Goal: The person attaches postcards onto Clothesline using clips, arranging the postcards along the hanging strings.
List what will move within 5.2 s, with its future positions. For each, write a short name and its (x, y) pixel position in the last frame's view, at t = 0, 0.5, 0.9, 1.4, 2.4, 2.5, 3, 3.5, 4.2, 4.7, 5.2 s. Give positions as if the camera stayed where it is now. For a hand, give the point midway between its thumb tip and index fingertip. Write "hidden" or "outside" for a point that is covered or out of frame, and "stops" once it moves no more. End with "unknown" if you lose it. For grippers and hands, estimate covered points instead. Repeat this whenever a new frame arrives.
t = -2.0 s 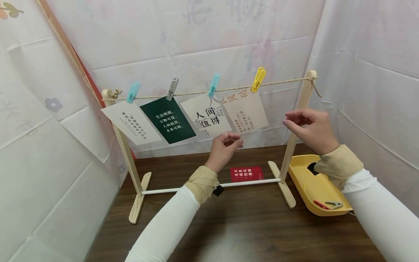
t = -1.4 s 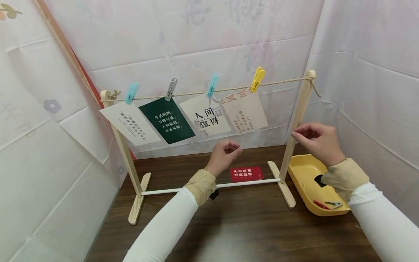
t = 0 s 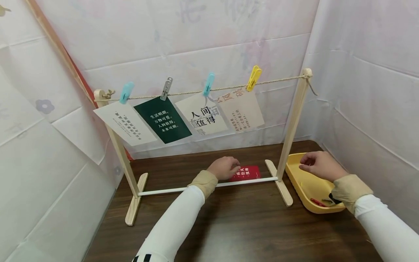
red postcard with white text: (245, 173) (245, 173) (244, 173) (236, 170) (217, 171) (216, 171) (215, 173) (213, 170) (217, 171) (219, 167) (221, 164)
left hand: (234, 168) (237, 173) (236, 175) (226, 172) (207, 173) (206, 173) (202, 176) (201, 170) (208, 168) (210, 166) (213, 163)
right hand: (296, 167) (296, 180) (297, 184) (297, 186) (299, 185) (299, 184) (295, 181) (298, 181) (298, 177) (301, 171) (299, 166)

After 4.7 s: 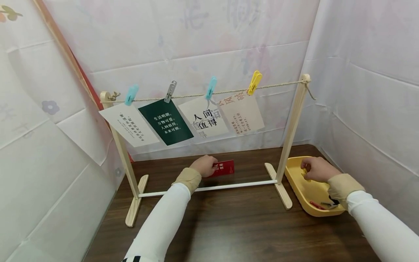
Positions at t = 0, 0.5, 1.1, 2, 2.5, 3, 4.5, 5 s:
red postcard with white text: (219, 169) (222, 166) (229, 164) (244, 163) (250, 162) (257, 155) (266, 135) (270, 131)
yellow clothespin: (305, 172) (305, 169) (303, 162) (299, 155) (297, 150) (298, 140) (303, 116) (307, 107)
left hand: (211, 168) (213, 165) (220, 164) (234, 165) (243, 162) (248, 156) (259, 137) (262, 133)
right hand: (299, 174) (298, 169) (298, 164) (294, 156) (293, 151) (297, 141) (306, 117) (308, 108)

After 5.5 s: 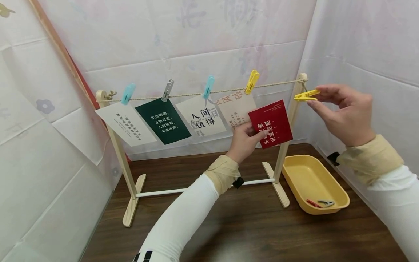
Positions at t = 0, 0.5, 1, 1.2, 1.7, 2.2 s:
red postcard with white text: (270, 124) (272, 120) (274, 115) (276, 114) stops
yellow clothespin: (306, 96) (306, 89) (306, 82) (304, 80) (301, 77) (299, 76)
left hand: (263, 127) (264, 123) (267, 118) (269, 116) stops
right hand: (308, 96) (309, 87) (310, 79) (309, 78) (305, 71) (302, 68)

